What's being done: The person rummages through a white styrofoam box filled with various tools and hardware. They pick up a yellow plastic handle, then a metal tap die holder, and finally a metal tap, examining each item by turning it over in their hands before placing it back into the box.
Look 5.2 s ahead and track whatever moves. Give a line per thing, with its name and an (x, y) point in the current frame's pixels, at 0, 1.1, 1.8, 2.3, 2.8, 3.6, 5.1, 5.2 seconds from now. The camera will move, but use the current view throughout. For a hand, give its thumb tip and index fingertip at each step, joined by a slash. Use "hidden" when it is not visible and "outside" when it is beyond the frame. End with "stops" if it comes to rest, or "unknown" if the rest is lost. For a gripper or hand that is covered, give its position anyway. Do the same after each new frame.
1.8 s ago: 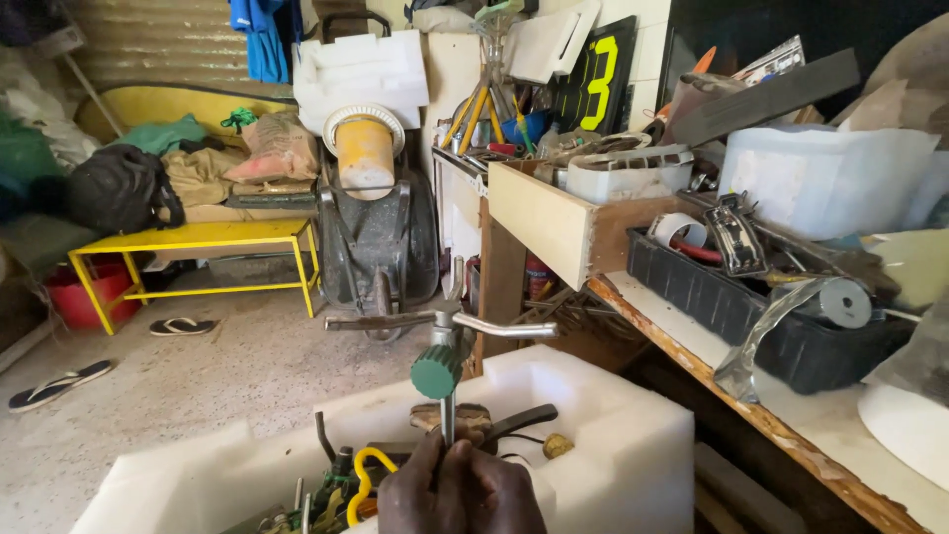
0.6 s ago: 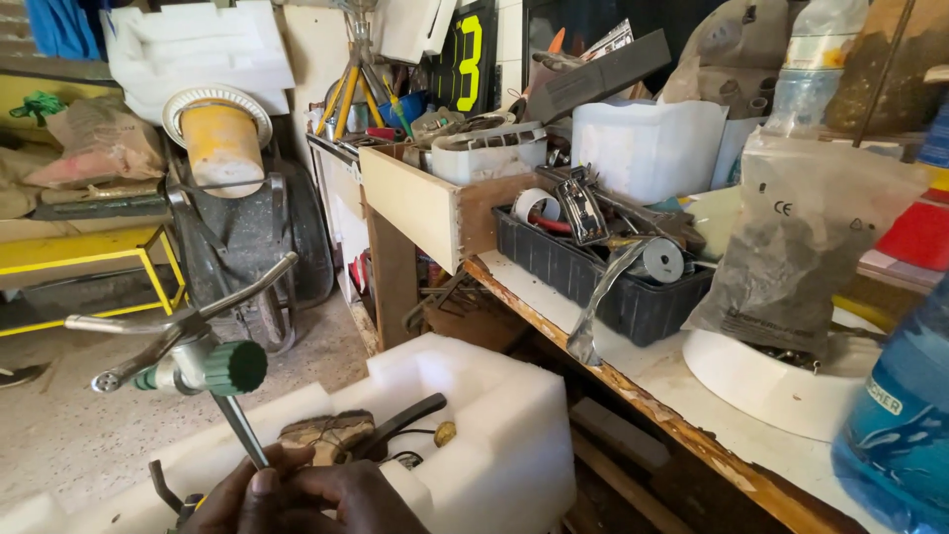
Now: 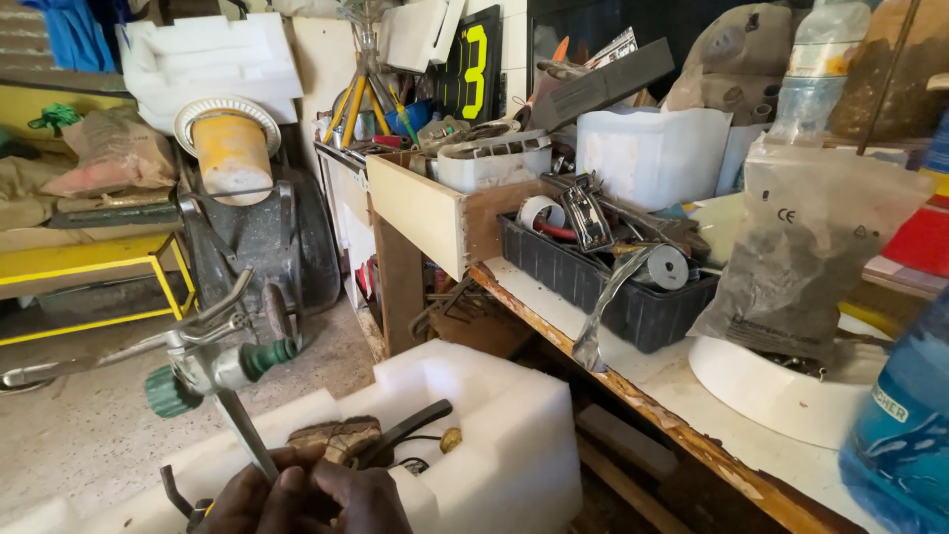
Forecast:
metal three-arm sprinkler with green fittings: (205, 371) (222, 382) (204, 377) (205, 382) (221, 377) (200, 376) (223, 368) (211, 376)
left hand: (293, 480)/(308, 459) (284, 482)/(292, 459) (292, 487)/(309, 469) (289, 485)/(297, 453) (314, 483)/(319, 456) (289, 466)/(291, 449) (288, 466)/(303, 456) (282, 470)/(294, 460)

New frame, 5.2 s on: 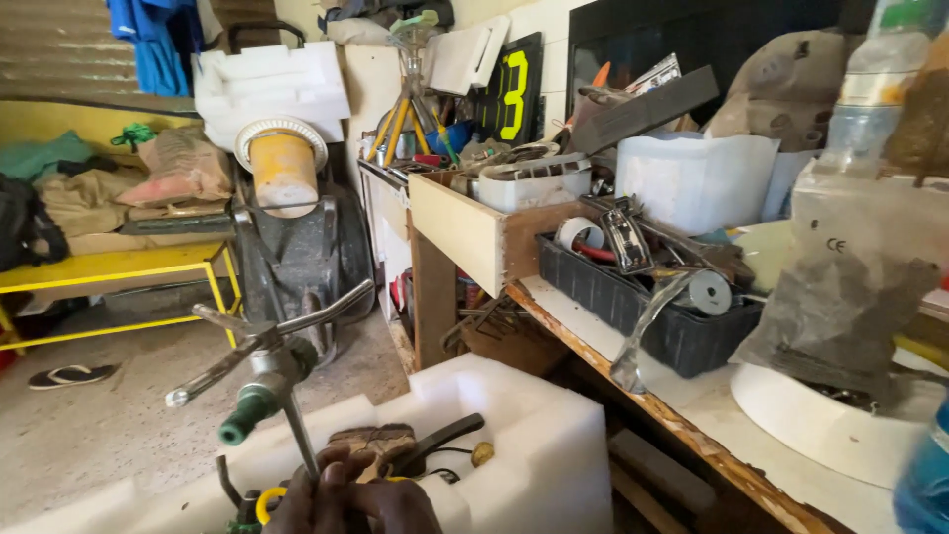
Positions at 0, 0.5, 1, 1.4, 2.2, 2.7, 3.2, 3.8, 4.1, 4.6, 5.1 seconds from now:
metal three-arm sprinkler with green fittings: (276, 375) (283, 382) (302, 373) (318, 373) (257, 389) (275, 394) (290, 361) (272, 381) (226, 403) (261, 417) (303, 362)
left hand: (334, 470)/(344, 461) (338, 470)/(347, 452) (361, 470)/(364, 448) (362, 479)/(360, 444) (344, 487)/(342, 454) (339, 490)/(315, 441) (330, 487)/(325, 471) (335, 491)/(342, 483) (327, 495)/(332, 484) (339, 491)/(341, 467) (337, 487)/(345, 470)
right hand: (363, 487)/(364, 504) (346, 526)/(333, 517) (368, 483)/(338, 493) (352, 508)/(335, 513) (353, 530)/(347, 516) outside/(327, 522) (348, 490)/(328, 500) outside (343, 517)/outside (342, 530)/outside (354, 508)/(344, 530)

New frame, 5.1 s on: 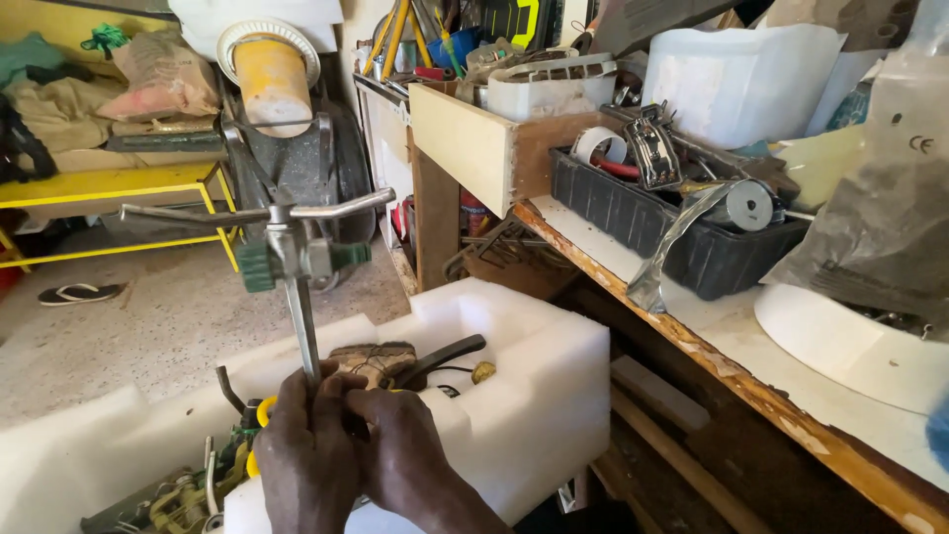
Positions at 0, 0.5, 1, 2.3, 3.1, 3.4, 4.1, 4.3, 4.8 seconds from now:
metal three-arm sprinkler with green fittings: (289, 261) (288, 267) (273, 283) (281, 272) (277, 285) (311, 264) (301, 266) (295, 270) (299, 260)
left hand: (330, 386)/(338, 371) (332, 386)/(343, 376) (331, 388)/(347, 371) (333, 387)/(346, 378) (334, 386)/(347, 369) (342, 386)/(353, 372) (339, 385)/(352, 380) stops
right hand: (348, 407)/(338, 426) (339, 428)/(350, 442) (338, 426)/(350, 443) (340, 423)/(347, 432) (343, 398)/(335, 420) (354, 391)/(337, 423) (346, 417)/(346, 428) (339, 419)/(347, 433) (327, 420)/(322, 432)

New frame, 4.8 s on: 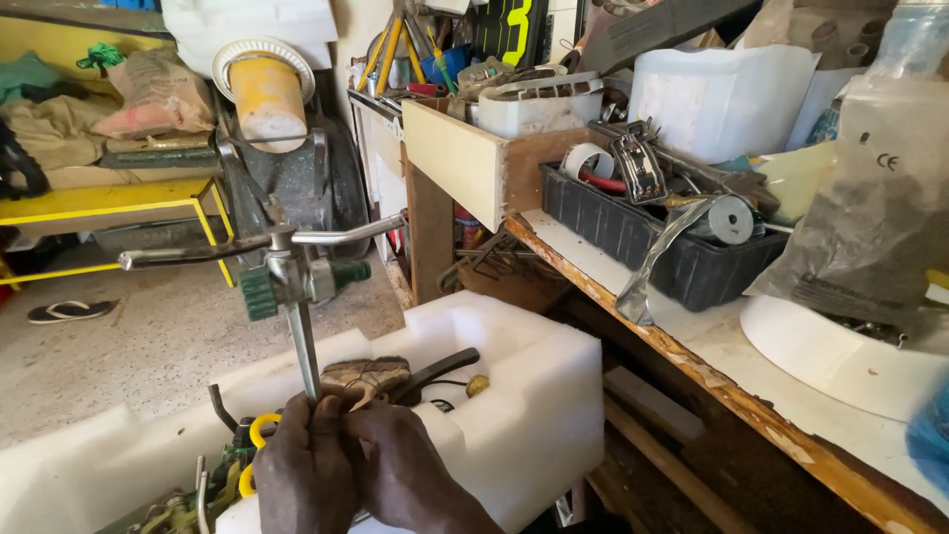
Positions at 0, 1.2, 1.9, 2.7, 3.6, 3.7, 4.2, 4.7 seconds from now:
metal three-arm sprinkler with green fittings: (291, 282) (292, 282) (280, 289) (285, 287) (321, 296) (328, 296) (326, 283) (258, 303)
right hand: (319, 442)/(314, 454) (335, 430)/(335, 459) (329, 433)/(340, 447) (327, 433)/(319, 440) (337, 442)/(343, 451) (333, 437)/(352, 463) (336, 445)/(337, 449) (331, 440)/(342, 452)

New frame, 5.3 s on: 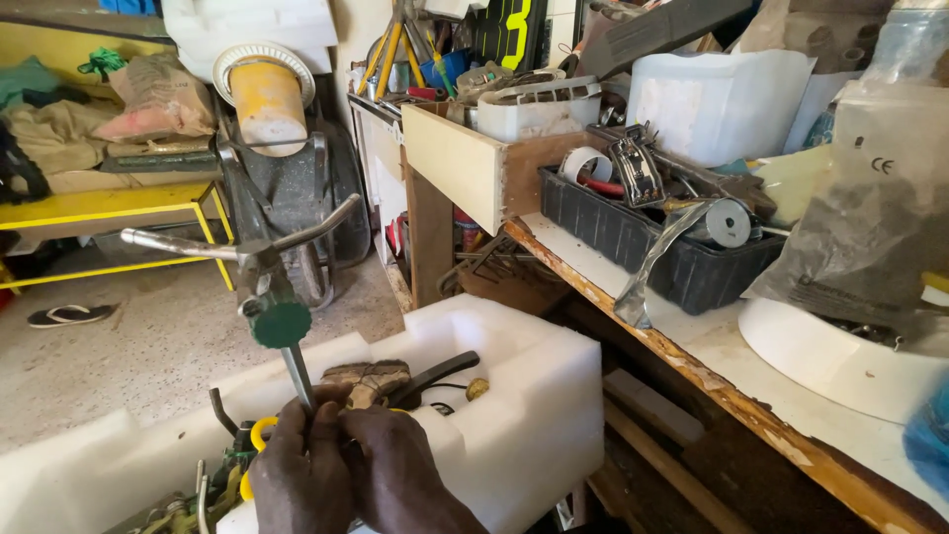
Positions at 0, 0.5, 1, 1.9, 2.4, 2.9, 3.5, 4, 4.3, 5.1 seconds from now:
metal three-arm sprinkler with green fittings: (274, 306) (266, 332) (297, 296) (296, 288) (281, 288) (289, 282) (284, 302) (290, 297) stops
right hand: (334, 447)/(332, 459) (330, 440)/(341, 448) (336, 448)/(349, 466) (327, 430)/(337, 452) (323, 442)/(324, 459) (330, 455)/(335, 465) (328, 436)/(332, 458) (326, 442)/(339, 457) stops

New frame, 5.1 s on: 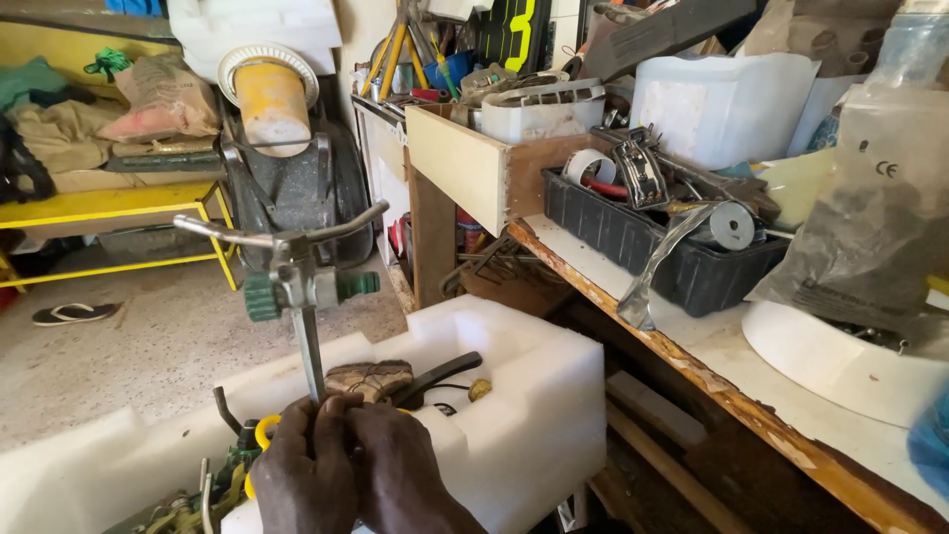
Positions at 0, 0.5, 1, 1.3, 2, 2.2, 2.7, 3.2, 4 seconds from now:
metal three-arm sprinkler with green fittings: (297, 289) (286, 294) (268, 306) (268, 310) (270, 311) (272, 307) (264, 308) (239, 325) (243, 336)
left hand: (334, 404)/(346, 404) (334, 408)/(341, 405) (328, 410)/(342, 402) (329, 409)/(340, 401) (328, 412)/(337, 394) (329, 410)/(331, 390) (330, 409)/(340, 398) (328, 406)/(331, 394) (332, 414)/(330, 390)

